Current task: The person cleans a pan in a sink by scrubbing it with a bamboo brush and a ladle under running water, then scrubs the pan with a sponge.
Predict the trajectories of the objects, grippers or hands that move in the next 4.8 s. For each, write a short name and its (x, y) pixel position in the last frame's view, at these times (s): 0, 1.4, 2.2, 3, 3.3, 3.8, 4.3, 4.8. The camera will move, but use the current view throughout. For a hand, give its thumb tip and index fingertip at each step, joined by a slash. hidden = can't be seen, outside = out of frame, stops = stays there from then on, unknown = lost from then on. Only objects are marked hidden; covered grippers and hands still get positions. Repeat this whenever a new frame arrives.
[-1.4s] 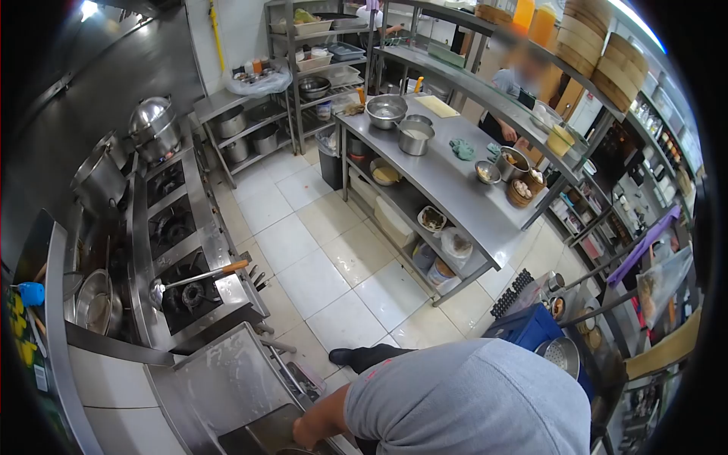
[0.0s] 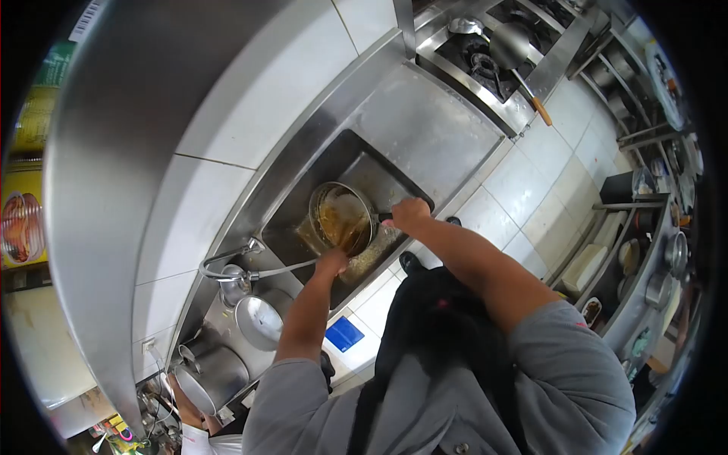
steel pan with black handle: (342, 218) (344, 220) (339, 231) (396, 142) (404, 125) (403, 122) (396, 126) (391, 128)
bamboo brush: (345, 241) (336, 235) (321, 264) (368, 166) (381, 148) (378, 148) (373, 148) (365, 152)
left hand: (352, 260)/(349, 257) (348, 245)/(346, 250) (326, 249)/(324, 253) (373, 174)/(370, 148) (387, 156)/(386, 136) (390, 157)/(387, 142) (388, 157)/(381, 150) (377, 159)/(370, 147)
right hand: (384, 224)/(401, 216) (381, 223)/(399, 215) (379, 263)/(381, 264) (477, 192)/(481, 197) (478, 159)/(490, 178) (473, 151)/(485, 168) (469, 154)/(479, 168) (468, 154)/(480, 167)

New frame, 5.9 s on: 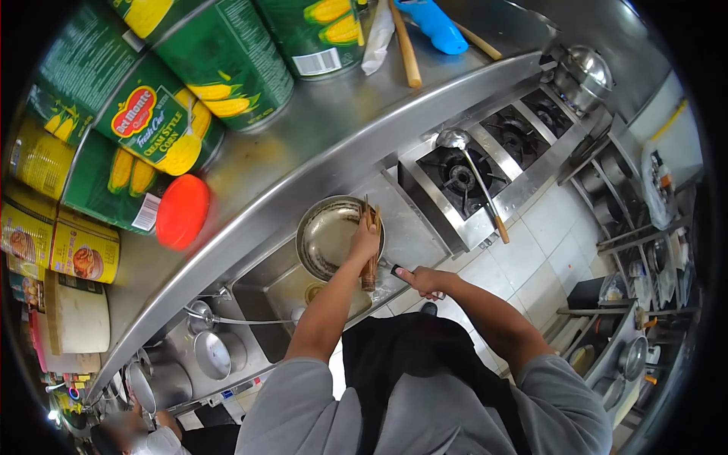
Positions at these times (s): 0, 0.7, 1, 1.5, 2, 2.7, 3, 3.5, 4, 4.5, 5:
steel pan with black handle: (339, 238) (350, 237) (358, 233) (363, 231) (362, 231) (359, 233) (357, 236) (350, 239) (353, 233) (334, 246) (324, 251)
bamboo brush: (370, 250) (329, 216) (314, 204) (294, 218) (282, 232) (286, 232) (287, 250) (300, 278) (327, 267) (327, 280) (297, 276)
left hand: (364, 220)/(355, 208) (346, 217)/(345, 209) (330, 203)/(341, 196) (320, 211)/(324, 204) (304, 238)/(302, 236) (312, 248)/(302, 243) (312, 265)/(311, 261) (309, 276)/(313, 267) (335, 273)/(342, 255) (335, 293)/(338, 279) (308, 285)/(309, 276)
right hand: (398, 267)/(423, 290) (403, 262)/(429, 284) (409, 256)/(436, 276) (415, 246)/(433, 255) (414, 247)/(432, 248) (413, 244)/(432, 244) (412, 245)/(432, 246) (407, 248)/(429, 249) (404, 303)/(408, 297) (402, 307)/(403, 299) (401, 307)/(398, 300)

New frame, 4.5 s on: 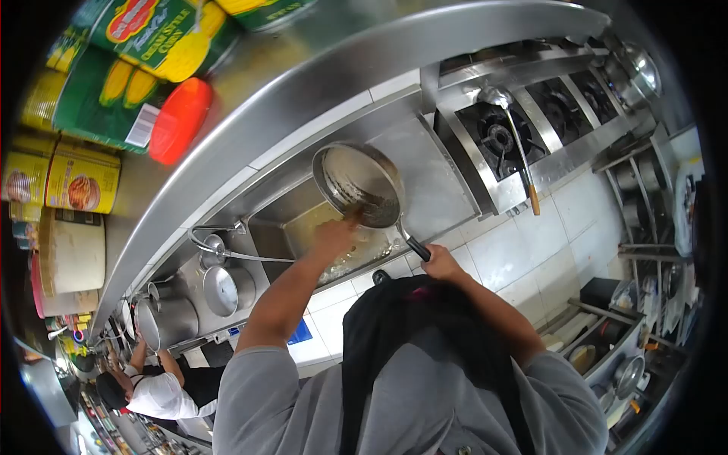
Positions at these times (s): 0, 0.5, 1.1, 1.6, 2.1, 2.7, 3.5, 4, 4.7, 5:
steel pan with black handle: (359, 185) (348, 190) (347, 195) (372, 185) (368, 194) (366, 196) (365, 206) (371, 211) (366, 208) (365, 204)
bamboo brush: (347, 221) (316, 213) (320, 224) (333, 226) (377, 229) (381, 211) (380, 207) (377, 241) (388, 223) (394, 213)
left hand: (354, 236)/(359, 221) (327, 224)/(329, 215) (328, 236)/(328, 223) (348, 226)/(361, 208) (381, 241)/(394, 226) (387, 217)/(396, 200) (391, 216)/(395, 201) (381, 240)/(393, 227) (392, 222)/(398, 201) (396, 209)/(396, 187)
right hand: (422, 260)/(424, 252) (421, 260)/(419, 253) (423, 261)/(424, 255) (440, 256)/(441, 254) (446, 251)/(449, 247) (453, 227)/(453, 226) (462, 223)/(459, 222) stops

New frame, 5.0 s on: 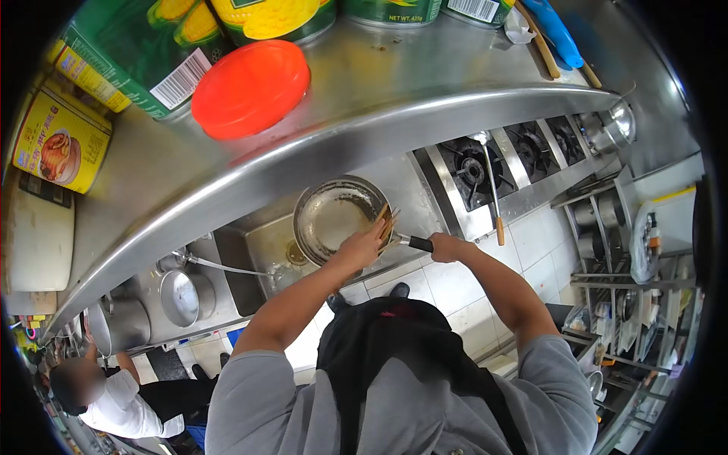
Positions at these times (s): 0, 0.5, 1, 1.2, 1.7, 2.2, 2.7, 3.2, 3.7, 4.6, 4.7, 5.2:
steel pan with black handle: (342, 222) (334, 218) (301, 233) (285, 255) (258, 279) (258, 277) (252, 280) (257, 261) (258, 235) (259, 240) (259, 243) (252, 247)
bamboo brush: (374, 234) (353, 217) (276, 234) (227, 243) (254, 257) (257, 249) (246, 245) (210, 263) (215, 279) stops
pale blue sponge: hidden hidden (187, 298) (187, 298) (187, 298) (187, 298) (187, 298) (187, 298) (172, 283) (291, 212) (289, 211) (271, 215)
left hand: (376, 230)/(378, 208) (365, 203)/(356, 184) (276, 237)/(263, 220) (234, 246)/(217, 226) (243, 265)/(234, 248) (250, 253)/(246, 242) (231, 258)/(222, 245) (203, 282)/(194, 270) (181, 282)/(164, 279) (285, 213)/(281, 205) (283, 213)/(279, 206) (271, 210)/(268, 200)
right hand: (438, 250)/(433, 249) (428, 260)/(427, 260) (377, 273)/(383, 269) (348, 285)/(354, 278) (306, 276)/(307, 272) (301, 257)/(297, 254) (286, 284)/(292, 282) (308, 291)/(309, 283) (318, 290)/(322, 281) (315, 303)/(316, 289) stops

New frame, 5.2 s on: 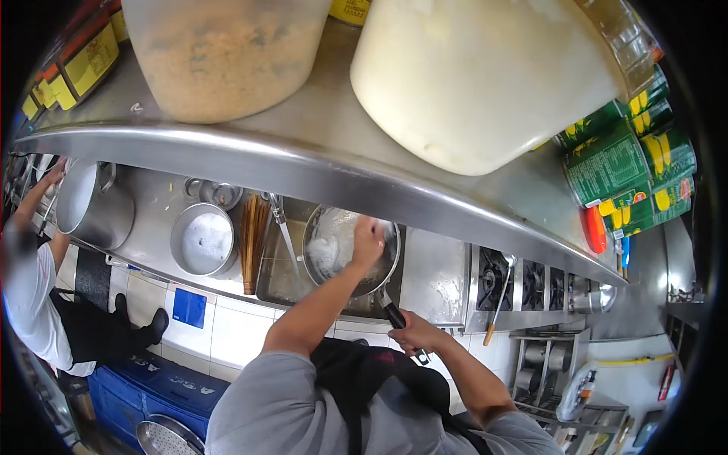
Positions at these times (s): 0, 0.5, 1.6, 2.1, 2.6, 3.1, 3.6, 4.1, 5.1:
steel pan with black handle: (350, 248) (363, 254) (429, 277) (423, 270) (418, 270) (416, 272) (417, 267) (417, 264) (410, 268)
pale blue sponge: (378, 232) hidden hidden (417, 290) (436, 279) (419, 299) (406, 297) (426, 301) (381, 264)
left hand: (381, 227)/(386, 218) (370, 212)/(373, 205) (414, 242)/(419, 235) (421, 286)/(425, 286) (440, 277)/(441, 267) (423, 295)/(428, 292) (410, 301)/(412, 294) (423, 306)/(428, 303) (372, 268)/(384, 271)
right hand: (390, 332)/(393, 319) (402, 335)/(403, 323) (441, 341)/(446, 339) (459, 332)/(458, 322) (466, 322)/(460, 311) (467, 320)/(462, 313) (463, 321)/(461, 316) (460, 320)/(460, 314) (455, 321)/(455, 315)

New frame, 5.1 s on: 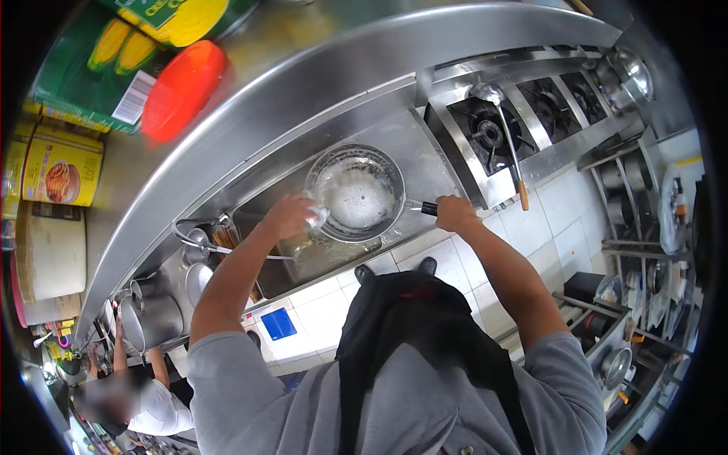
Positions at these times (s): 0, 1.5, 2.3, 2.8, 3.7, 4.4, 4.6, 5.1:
steel pan with black handle: (355, 193) (353, 209) (343, 205) (341, 208) (346, 216) (349, 203) (334, 212) (298, 220)
pale blue sponge: (316, 215) hidden (375, 180) (332, 217) (358, 222) (348, 211) (340, 178) (286, 220)
left hand: (307, 226)/(321, 220) (331, 169)/(333, 163) (364, 181)/(367, 172) (339, 218)/(337, 212) (358, 228)/(362, 224) (344, 214)/(351, 203) (337, 174)/(331, 166) (294, 230)/(296, 225)
right hand: (444, 214)/(445, 206) (439, 221)/(437, 216) (433, 229)/(432, 224) (410, 255)/(416, 248) (412, 264)/(416, 255) (411, 260)/(416, 250) (402, 261)/(405, 253) (367, 260)/(367, 250)

